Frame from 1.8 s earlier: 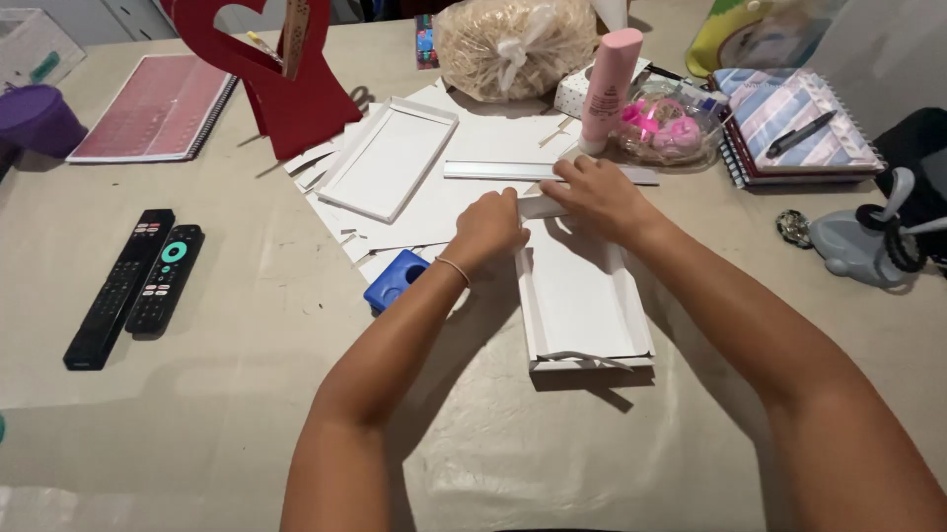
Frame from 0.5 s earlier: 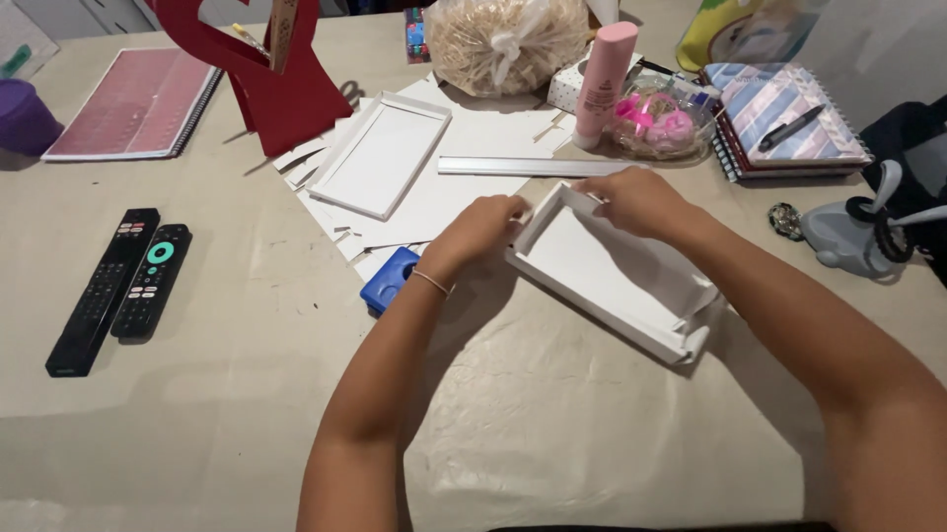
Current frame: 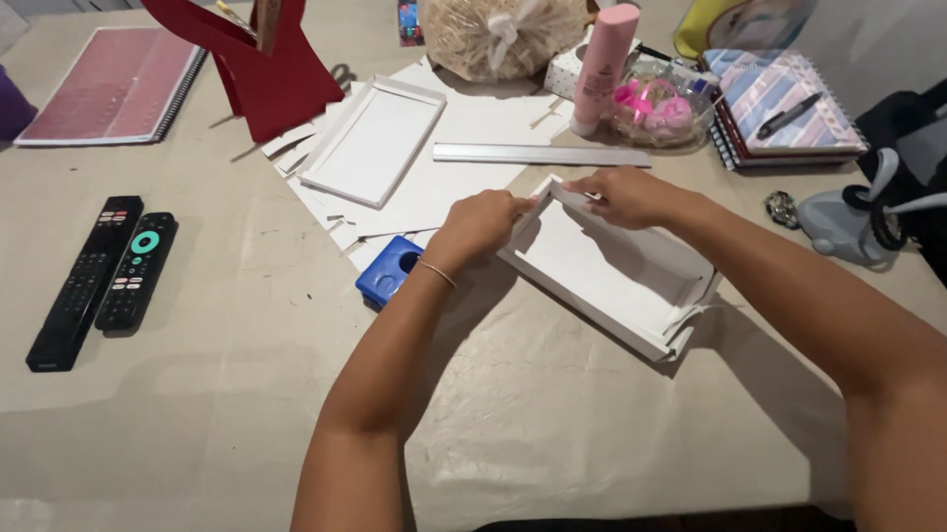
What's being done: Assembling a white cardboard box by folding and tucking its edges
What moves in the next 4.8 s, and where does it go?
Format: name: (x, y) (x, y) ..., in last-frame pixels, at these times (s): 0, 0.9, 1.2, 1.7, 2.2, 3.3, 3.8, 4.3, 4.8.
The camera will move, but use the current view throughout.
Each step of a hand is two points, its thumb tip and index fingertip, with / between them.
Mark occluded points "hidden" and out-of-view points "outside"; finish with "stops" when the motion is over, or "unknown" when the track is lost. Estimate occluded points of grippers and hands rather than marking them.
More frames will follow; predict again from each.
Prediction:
white cardboard box: (608, 269) (601, 270) (610, 267) (592, 243) (545, 264) (561, 306) (561, 307) (563, 306) (572, 316)
left hand: (517, 216)/(535, 208) (486, 251)/(502, 226) (503, 240)/(507, 235) (562, 270)/(565, 274) (582, 297)/(589, 282) (545, 247)/(553, 213) (550, 275)/(557, 237) (528, 235)/(538, 217) (518, 247)/(517, 236)
right hand: (584, 207)/(563, 188) (549, 260)/(525, 239) (565, 248)/(537, 240) (727, 299)/(678, 275) (667, 212)/(672, 205) (589, 208)/(587, 222) (622, 191)/(595, 210) (599, 246)/(597, 225) (601, 245)/(607, 235)

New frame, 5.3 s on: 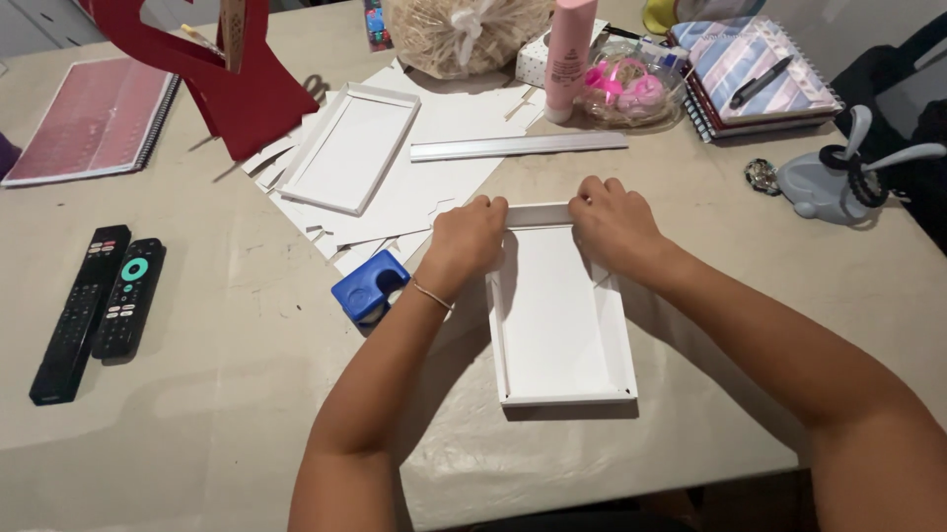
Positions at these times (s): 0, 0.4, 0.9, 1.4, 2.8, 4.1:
white cardboard box: (558, 304) (559, 304) (570, 305) (575, 305) (596, 305) (594, 314)
left hand: (490, 245)/(493, 218) (495, 240)/(498, 224) (511, 259)/(532, 221) (538, 216)/(542, 220) (519, 214)/(517, 204) (520, 232)/(525, 223)
right hand: (582, 226)/(581, 217) (587, 249)/(577, 213) (593, 249)/(588, 220) (589, 249)/(584, 215) (569, 224)/(560, 214) (535, 249)/(544, 204)

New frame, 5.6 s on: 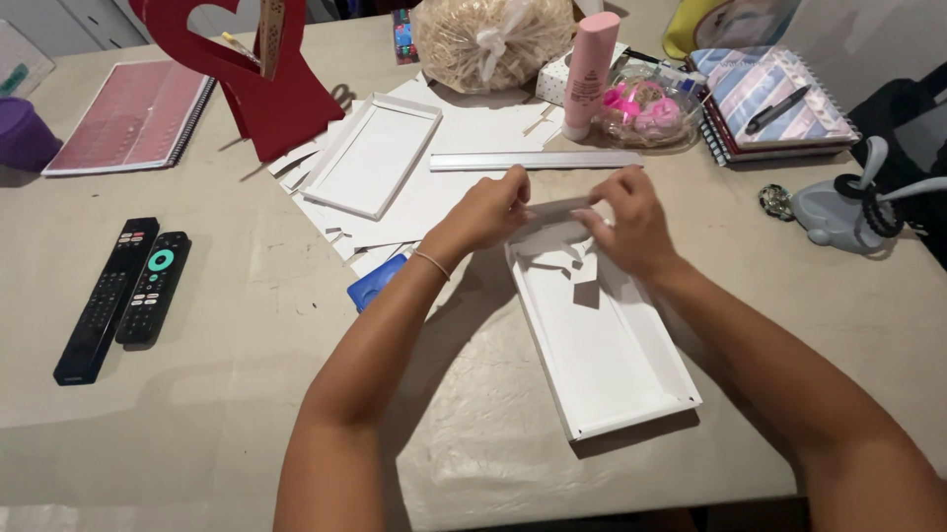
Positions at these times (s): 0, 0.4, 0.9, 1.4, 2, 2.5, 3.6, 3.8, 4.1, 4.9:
white cardboard box: (596, 322) (606, 324) (614, 320) (613, 319) (605, 319) (569, 299) (583, 303) (584, 302) (587, 304) (563, 299)
left hand: (526, 215)/(525, 201) (532, 242)/(539, 237) (535, 248)/(539, 244) (534, 247)/(536, 244) (533, 242)/(535, 240) (538, 200)/(537, 189) (530, 223)/(530, 201) (526, 225)/(525, 203) (528, 239)/(527, 215) (521, 218)/(524, 207)
right hand: (574, 209)/(593, 198) (600, 246)/(590, 239) (584, 236)/(577, 229) (577, 234)/(570, 230) (572, 233)/(565, 235) (562, 216)/(548, 207) (546, 219)/(544, 180) (548, 228)/(543, 189) (553, 227)/(540, 196) (553, 211)/(549, 200)

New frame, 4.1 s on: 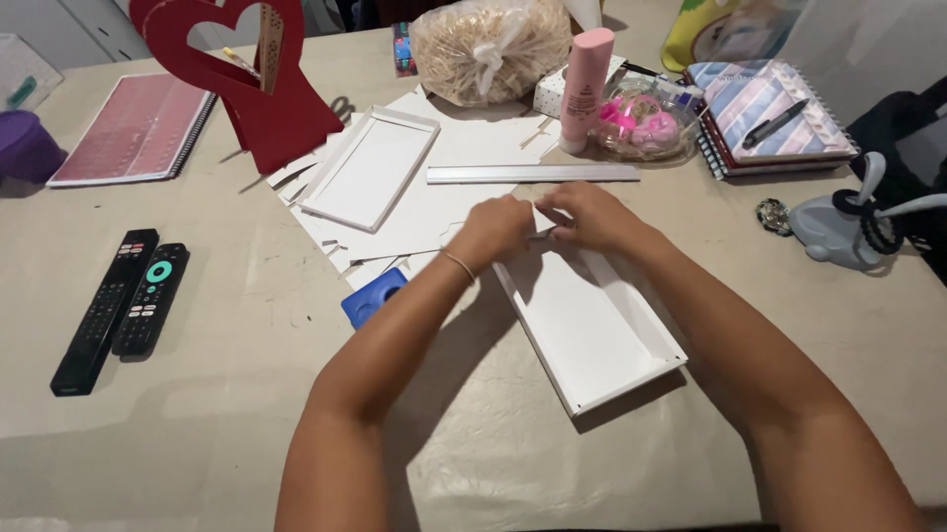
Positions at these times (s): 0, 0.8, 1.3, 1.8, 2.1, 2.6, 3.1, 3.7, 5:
white cardboard box: (586, 313) (562, 308) (558, 306) (551, 307) (550, 309) (549, 312) (547, 309) (556, 325) (548, 322)
left hand: (527, 248)/(526, 224) (520, 227)/(524, 216) (510, 222)/(511, 214) (501, 221)/(503, 210) (506, 228)/(505, 214) (505, 229)/(503, 217) (502, 212)/(502, 213) (493, 255)/(488, 264) (515, 235)/(504, 237)
right hand: (552, 237)/(539, 206) (552, 220)/(549, 210) (547, 233)/(542, 212) (549, 223)/(552, 220) (550, 222)/(559, 214) (554, 227)/(553, 217) (553, 223)/(554, 215) (580, 239)/(568, 236) (571, 228)/(573, 235)

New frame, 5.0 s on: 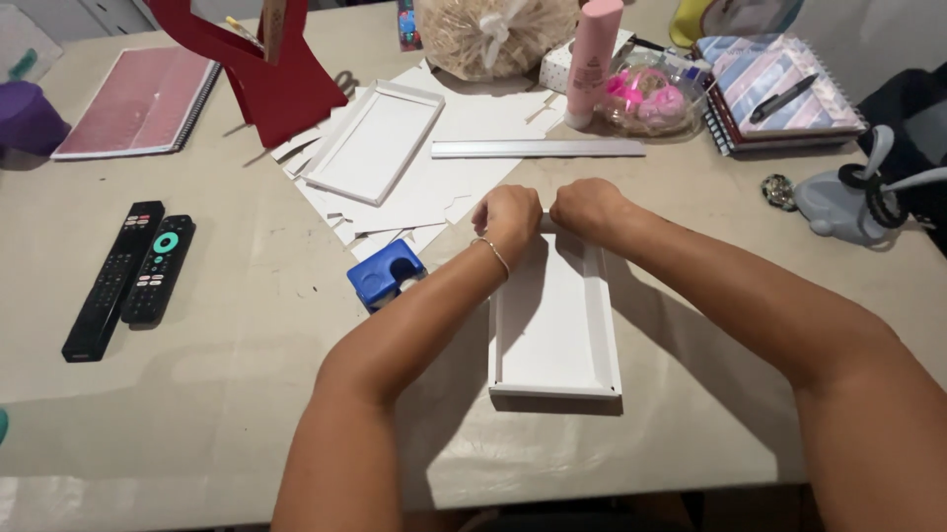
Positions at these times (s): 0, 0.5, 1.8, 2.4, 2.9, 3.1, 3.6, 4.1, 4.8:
white cardboard box: (552, 307) (544, 304) (565, 264) (581, 261) (533, 249) (542, 252) (540, 259) (537, 260) (531, 273)
left hand: (520, 219)/(508, 221) (512, 217)/(505, 227) (507, 212)/(496, 178) (500, 261)/(489, 228) (565, 326)/(553, 308) (508, 203)/(488, 178) (489, 198)/(491, 173) (491, 199)/(490, 175) (500, 212)/(492, 173)
right hand: (577, 212)/(579, 220) (562, 226)/(572, 220) (575, 199)/(578, 165) (598, 228)/(613, 220) (613, 221)/(629, 195) (606, 190)/(606, 176) (526, 204)/(524, 193) (526, 209)/(525, 201) (558, 166)/(562, 161)

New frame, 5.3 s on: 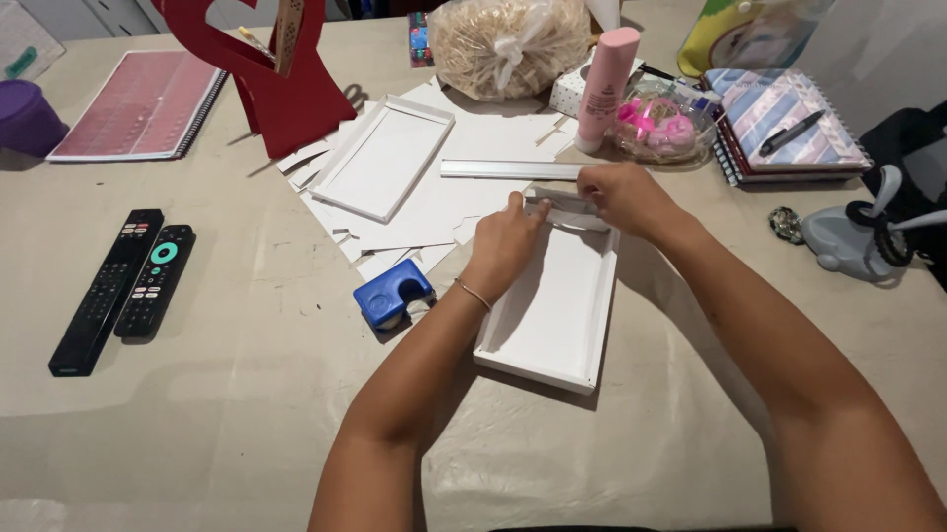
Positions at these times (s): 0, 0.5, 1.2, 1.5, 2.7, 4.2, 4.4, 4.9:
white cardboard box: (552, 293) (547, 299) (549, 304) (547, 303) (557, 314) (551, 311) (553, 313) (560, 315)
left hand: (522, 226)/(544, 206) (536, 222)/(549, 202) (547, 222)/(546, 217) (548, 222)/(547, 215) (553, 230)/(557, 227) (527, 222)/(533, 219) (531, 224)/(538, 218) (533, 248)/(515, 235)
right hand: (590, 198)/(584, 191) (594, 224)/(599, 214) (600, 225)/(594, 215) (593, 223)/(585, 215) (599, 247)/(595, 235) (590, 234)/(591, 226) (591, 233)/(590, 228) (598, 269)/(618, 200)

